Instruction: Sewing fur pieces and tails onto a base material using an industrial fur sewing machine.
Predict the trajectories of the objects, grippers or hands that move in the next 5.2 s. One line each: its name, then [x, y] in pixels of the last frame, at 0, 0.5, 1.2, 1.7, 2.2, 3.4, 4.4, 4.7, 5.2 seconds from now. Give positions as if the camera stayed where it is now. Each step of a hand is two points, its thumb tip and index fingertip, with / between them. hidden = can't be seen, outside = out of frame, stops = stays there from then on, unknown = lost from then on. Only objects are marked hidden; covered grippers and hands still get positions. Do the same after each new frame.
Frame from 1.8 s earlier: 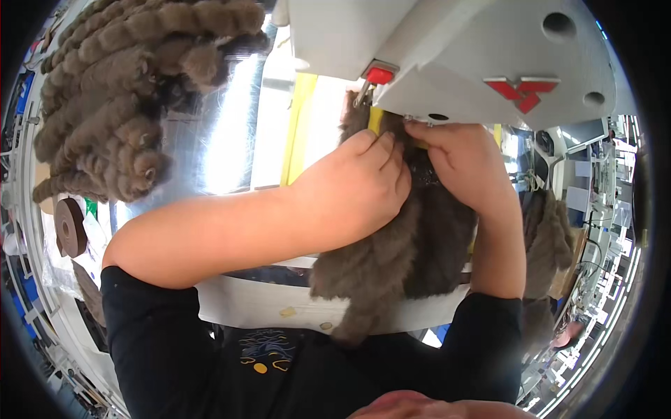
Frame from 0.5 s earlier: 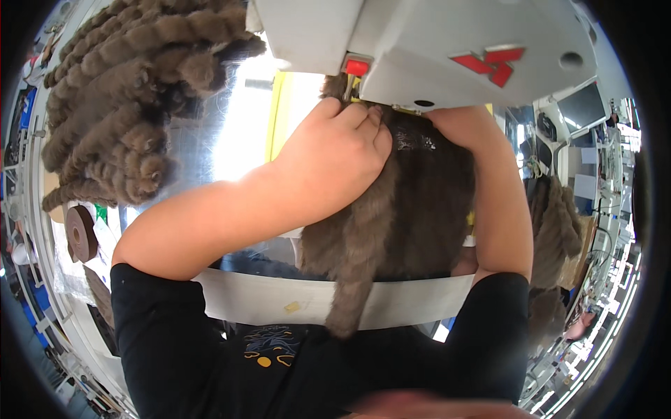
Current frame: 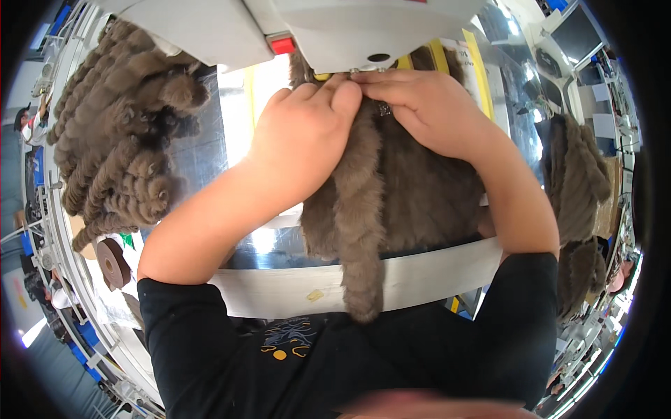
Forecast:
brown fur panel with silver logo: [404, 173] [401, 173] [402, 189] [405, 191] [394, 188] [313, 201] [326, 195] stops
twisted brown fur strip: [360, 199] [352, 201] [352, 208] [357, 206] [347, 208] [205, 250] [238, 282] [263, 284] [305, 282]
left hand: [335, 120]/[352, 89] [321, 117]/[330, 99] [318, 143]/[334, 118] [326, 150]/[346, 121] [304, 162]/[336, 115] [182, 301]/[155, 289] [251, 353]/[208, 347] [297, 363]/[262, 365] [339, 355]/[337, 370]
right hand: [396, 101]/[363, 90] [389, 106]/[358, 94] [391, 129]/[368, 122] [399, 133]/[380, 127] [391, 131]/[364, 124] [343, 190]/[321, 169] [280, 192]/[263, 197] [296, 202]/[277, 210] [350, 326]/[349, 318]

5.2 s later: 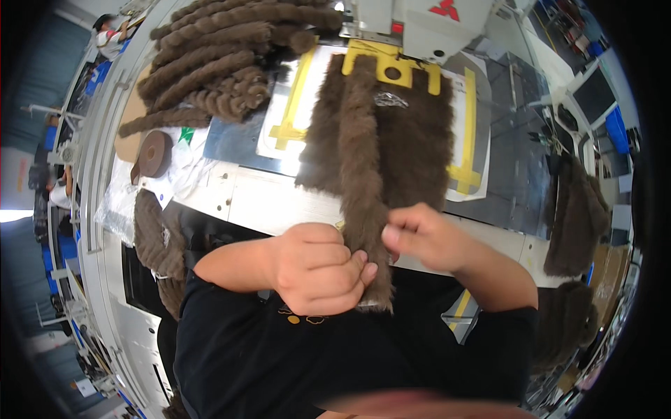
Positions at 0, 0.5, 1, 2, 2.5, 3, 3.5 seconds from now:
twisted brown fur strip: [362, 173] [368, 163] [367, 155] [387, 137] [410, 162] [405, 157] [409, 157]
left hand: [363, 258]/[356, 273] [393, 298]/[374, 274] [407, 241]/[414, 225] [432, 206]/[426, 171] [421, 131]/[436, 123] [408, 125]/[423, 109] [409, 109]/[423, 95]
right hand: [380, 236]/[376, 241] [371, 276]/[373, 281] [423, 250]/[443, 255] [448, 183]/[460, 171] [448, 96]/[446, 96] [424, 90]/[433, 79] [424, 86]/[432, 73]

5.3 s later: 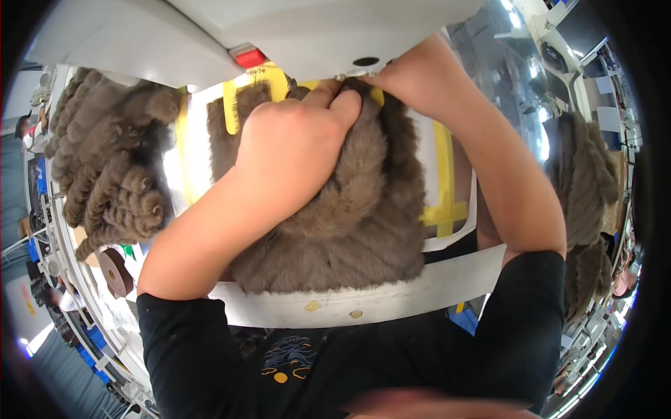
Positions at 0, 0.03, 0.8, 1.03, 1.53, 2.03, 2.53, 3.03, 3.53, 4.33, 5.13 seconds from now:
brown fur panel with silver logo: [330, 204] [330, 204] [330, 204] [330, 204] [330, 204] [330, 204] [330, 204] [330, 204] [330, 204] [316, 202] [317, 197]
twisted brown fur strip: [335, 215] [335, 213] [340, 217] [339, 219] [339, 220] [345, 218] [350, 215] [366, 215] [362, 208] [358, 200] [324, 194]
left hand: [323, 118]/[336, 101] [327, 116]/[335, 104] [326, 126]/[332, 109] [326, 130]/[330, 114] [328, 133]/[332, 116] [332, 135]/[339, 111] [344, 141]/[357, 108] [350, 157]/[365, 120] [342, 144]/[359, 106] [322, 143]/[334, 100] [308, 127]/[321, 99]
right hand: [362, 69]/[372, 59] [365, 70]/[373, 59] [393, 118]/[373, 104] [390, 118]/[371, 104] [392, 115]/[377, 106] [399, 109]/[370, 96] [412, 97]/[379, 88] [412, 93]/[378, 87] [408, 80]/[387, 77] [405, 64]/[397, 52] [389, 106]/[356, 95]

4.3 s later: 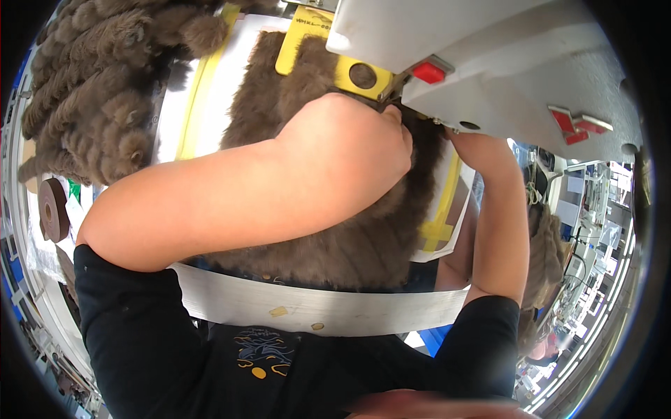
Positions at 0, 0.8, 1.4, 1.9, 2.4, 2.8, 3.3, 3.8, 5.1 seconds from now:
brown fur panel with silver logo: [330, 209] [333, 206] [330, 210] [326, 214] [334, 215] [325, 210] [356, 195] [398, 212] [346, 269]
twisted brown fur strip: [356, 218] [340, 204] [337, 214] [334, 239] [343, 240] [346, 244] [391, 233] [409, 240] [370, 319]
left hand: [354, 154]/[383, 121] [355, 135]/[376, 115] [349, 137]/[378, 120] [334, 165]/[372, 141] [345, 172]/[378, 144] [340, 174]/[375, 143] [367, 260]/[353, 226] [371, 252]/[404, 225] [331, 310]/[348, 302]
right hand: [443, 117]/[440, 104] [424, 149]/[402, 126] [422, 157]/[402, 134] [414, 174]/[397, 161] [420, 177]/[406, 166] [421, 177]/[401, 160] [444, 170]/[430, 153] [472, 155]/[462, 121] [424, 302]/[415, 278]

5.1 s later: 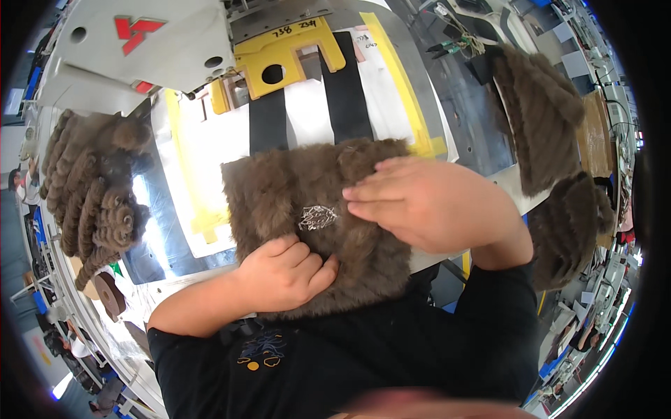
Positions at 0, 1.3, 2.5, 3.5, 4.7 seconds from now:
twisted brown fur strip: [346, 267] [347, 261] [333, 266] [309, 300] [319, 300]
left hand: [314, 274]/[327, 260] [314, 275]/[328, 262] [313, 262]/[325, 247] [314, 191]/[310, 181] [296, 210]/[328, 149]
right hand: [389, 224]/[360, 203] [350, 168]/[366, 172] [356, 185]/[343, 141] [339, 198]/[328, 170] [355, 194]/[345, 185]

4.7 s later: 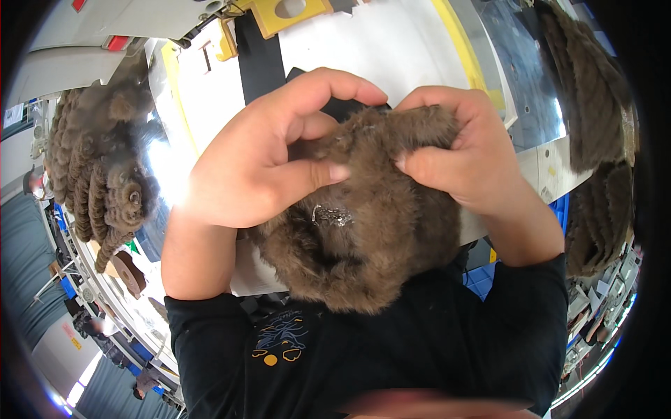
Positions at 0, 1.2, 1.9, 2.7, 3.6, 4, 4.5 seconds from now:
brown fur panel with silver logo: [356, 209] hidden [608, 97] [620, 105] [602, 105] [594, 110] [594, 110]
twisted brown fur strip: [351, 288] [557, 119] [586, 84] [608, 93] [587, 86] hidden hidden
left hand: [324, 174]/[363, 98] [283, 71]/[269, 33] [342, 96]/[331, 64] [338, 103]/[331, 73] [341, 100]/[335, 72] [371, 97]/[356, 75] [124, 260]/[127, 261]

